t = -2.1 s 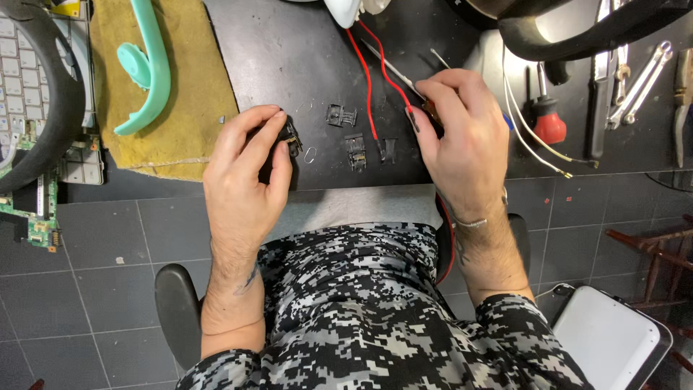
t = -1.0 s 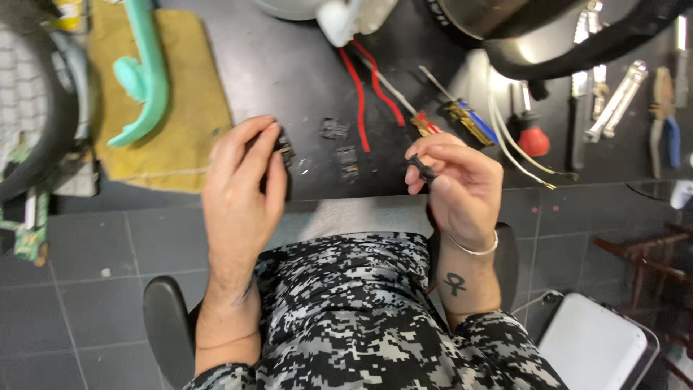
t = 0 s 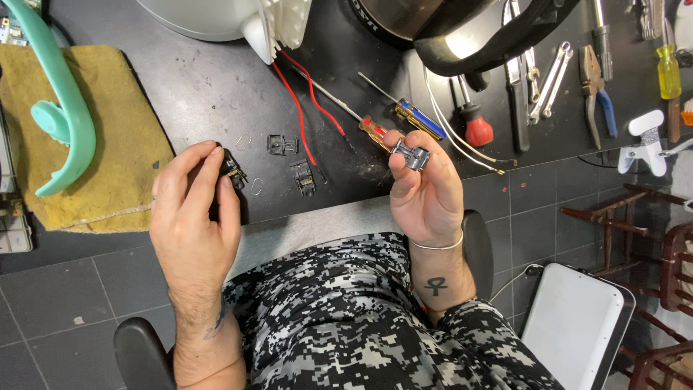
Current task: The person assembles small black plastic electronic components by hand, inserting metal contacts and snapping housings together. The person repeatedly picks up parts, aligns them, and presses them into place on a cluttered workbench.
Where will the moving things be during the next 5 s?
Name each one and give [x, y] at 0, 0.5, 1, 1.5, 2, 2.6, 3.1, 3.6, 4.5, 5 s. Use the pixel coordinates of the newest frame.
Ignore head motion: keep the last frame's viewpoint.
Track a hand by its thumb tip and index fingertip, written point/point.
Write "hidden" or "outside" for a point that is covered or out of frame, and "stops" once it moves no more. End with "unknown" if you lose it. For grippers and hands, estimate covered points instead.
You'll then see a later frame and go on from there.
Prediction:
black plastic switch lever: [412, 155] [413, 150] [406, 152] [387, 164] [368, 216] [332, 234] [306, 215] [301, 202] stops
black plastic switch lever: [283, 144] [283, 144] [283, 144] [284, 146] [277, 202] [313, 215] [284, 202] stops
left hand: [222, 175]/[224, 151] [225, 175]/[226, 153] [226, 175]/[226, 154] [275, 160]/[263, 107] [284, 203]/[246, 179] [310, 237]/[280, 235] [277, 215]/[249, 214] [272, 208]/[264, 205] [276, 216]/[268, 213] [276, 213]/[268, 211]
right hand: [431, 158]/[409, 142] [432, 152]/[405, 139] [427, 153]/[401, 141] [405, 167]/[388, 153] [376, 237]/[384, 219] [336, 261]/[348, 231] [306, 238]/[320, 213] [298, 225]/[312, 200] [305, 226]/[339, 204] [303, 222]/[334, 204]

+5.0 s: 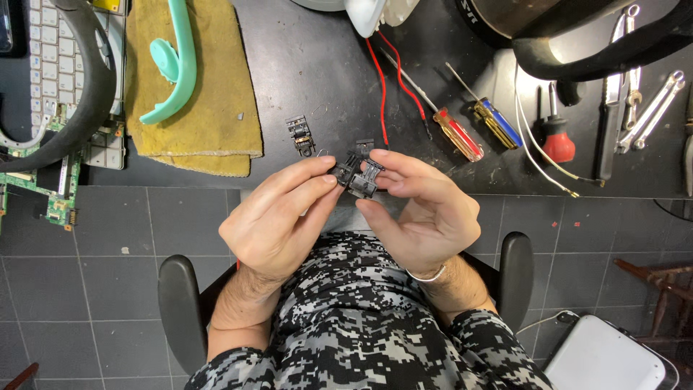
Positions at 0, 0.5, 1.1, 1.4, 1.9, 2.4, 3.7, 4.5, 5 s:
black plastic switch lever: [366, 179] [363, 179] [372, 174] [373, 176] [385, 180] [403, 183] [347, 222] [367, 206] [328, 191]
black plastic switch lever: [346, 169] [348, 165] [351, 165] [349, 169] [351, 136] [356, 122] stops
left hand: [338, 182]/[333, 178] [336, 181]/[333, 176] [338, 180]/[336, 177] [339, 174]/[330, 173] [336, 148]/[343, 148] [346, 136]/[349, 131] [342, 227]/[339, 214] [301, 153]/[282, 107] [307, 159]/[286, 111]
right hand: [360, 197]/[395, 186] [354, 198]/[394, 181] [368, 192]/[405, 173] [371, 197]/[413, 170] [380, 199]/[422, 178] [397, 199]/[435, 188] [335, 235]/[357, 218] [361, 207]/[377, 198] [325, 196]/[337, 189]

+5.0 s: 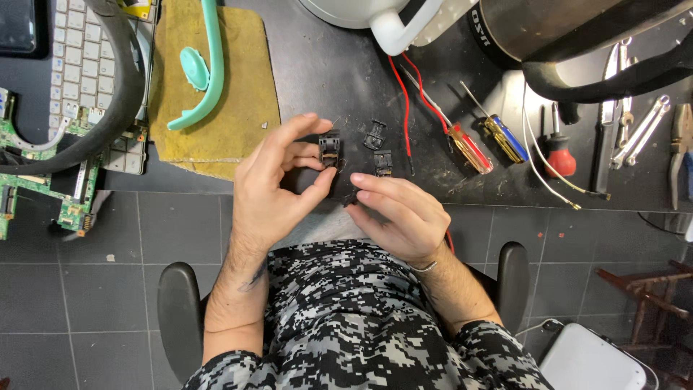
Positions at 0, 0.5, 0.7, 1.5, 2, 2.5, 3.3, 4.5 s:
black plastic switch lever: [351, 198] [392, 221] [421, 207] [423, 208] [385, 216] [380, 211] [317, 177] [342, 177]
black switch body with metal contacts: [330, 152] [300, 159] [299, 151] [309, 149] [309, 149] [309, 149] [309, 149] [316, 156]
small metal spring clip: [341, 165] [341, 165] [341, 165] [338, 165] [345, 187] [347, 194] [261, 130] [259, 131]
left hand: [329, 167]/[315, 121] [306, 175]/[285, 133] [305, 166]/[293, 149] [353, 198]/[340, 173] [336, 200]/[343, 197] [337, 202]/[342, 198] [261, 135]/[262, 137] [314, 171]/[299, 130]
right hand: [347, 203]/[360, 196] [388, 237]/[407, 216] [420, 222]/[437, 205] [429, 224]/[430, 207] [392, 232]/[393, 214] [386, 227]/[388, 209] [306, 183]/[316, 169] [336, 182]/[356, 177]

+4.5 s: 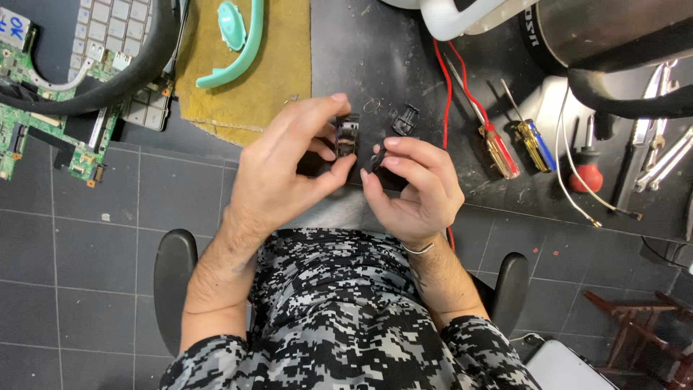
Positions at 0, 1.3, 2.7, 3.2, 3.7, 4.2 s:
black plastic switch lever: [376, 160] [380, 166] [374, 156] [374, 149] stops
black switch body with metal contacts: [346, 136] [367, 171] [364, 162] [364, 155] stops
left hand: [347, 151]/[342, 104] [382, 194]/[376, 161] [378, 179]/[372, 135] [369, 166]/[364, 122] [372, 162]/[371, 124] [368, 160]/[366, 116]
right hand: [368, 165]/[390, 163] [373, 182]/[387, 172] [365, 165]/[385, 157] [371, 162]/[388, 155] [371, 156]/[392, 150] [373, 158]/[385, 145]

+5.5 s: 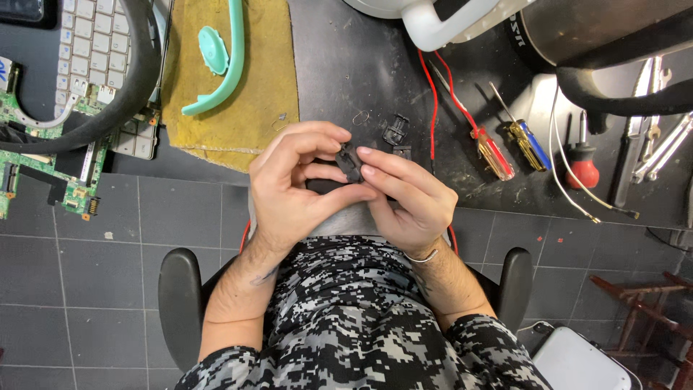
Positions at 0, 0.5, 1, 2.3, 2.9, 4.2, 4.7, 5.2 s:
black plastic switch lever: [351, 163] [353, 167] [333, 145] [342, 164] [357, 206] [350, 201] stops
black switch body with metal contacts: [346, 165] [350, 170] [329, 147] stops
small metal spring clip: [280, 124] [280, 124] [275, 127] [296, 146] [333, 201] [339, 203] [337, 205] hidden
left hand: [374, 187]/[340, 145] [365, 184]/[334, 163] [279, 132]/[273, 114] [294, 148]/[294, 152] [317, 207]/[325, 208] [338, 203]/[340, 204] [338, 204]/[337, 208] [325, 199]/[338, 199]
right hand: [357, 176]/[358, 172] [344, 173]/[356, 163] [340, 155]/[334, 153] [343, 169]/[346, 168] [369, 217]/[370, 210] [359, 215]/[358, 202] [353, 220]/[355, 206] [345, 215]/[349, 195]

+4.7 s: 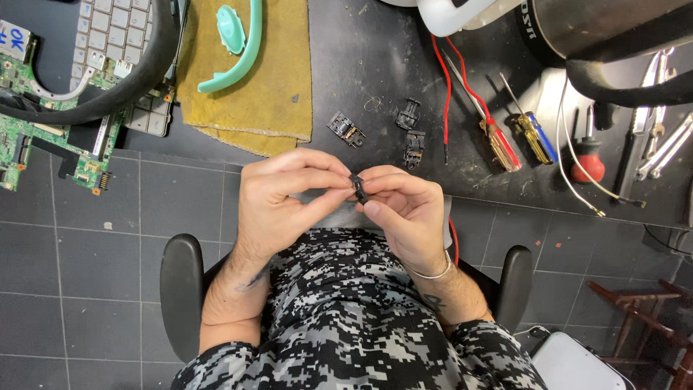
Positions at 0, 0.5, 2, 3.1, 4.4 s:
black plastic switch lever: [358, 188] [358, 184] [357, 136] [357, 129] hidden
left hand: [353, 183]/[352, 187] [340, 179]/[353, 178] [319, 126]/[333, 126] [320, 110]/[332, 107] [300, 108]/[324, 90]
right hand: [364, 204]/[366, 190] [357, 197]/[362, 177] [361, 140]/[362, 134] [350, 134]/[357, 123] [353, 135]/[346, 128]

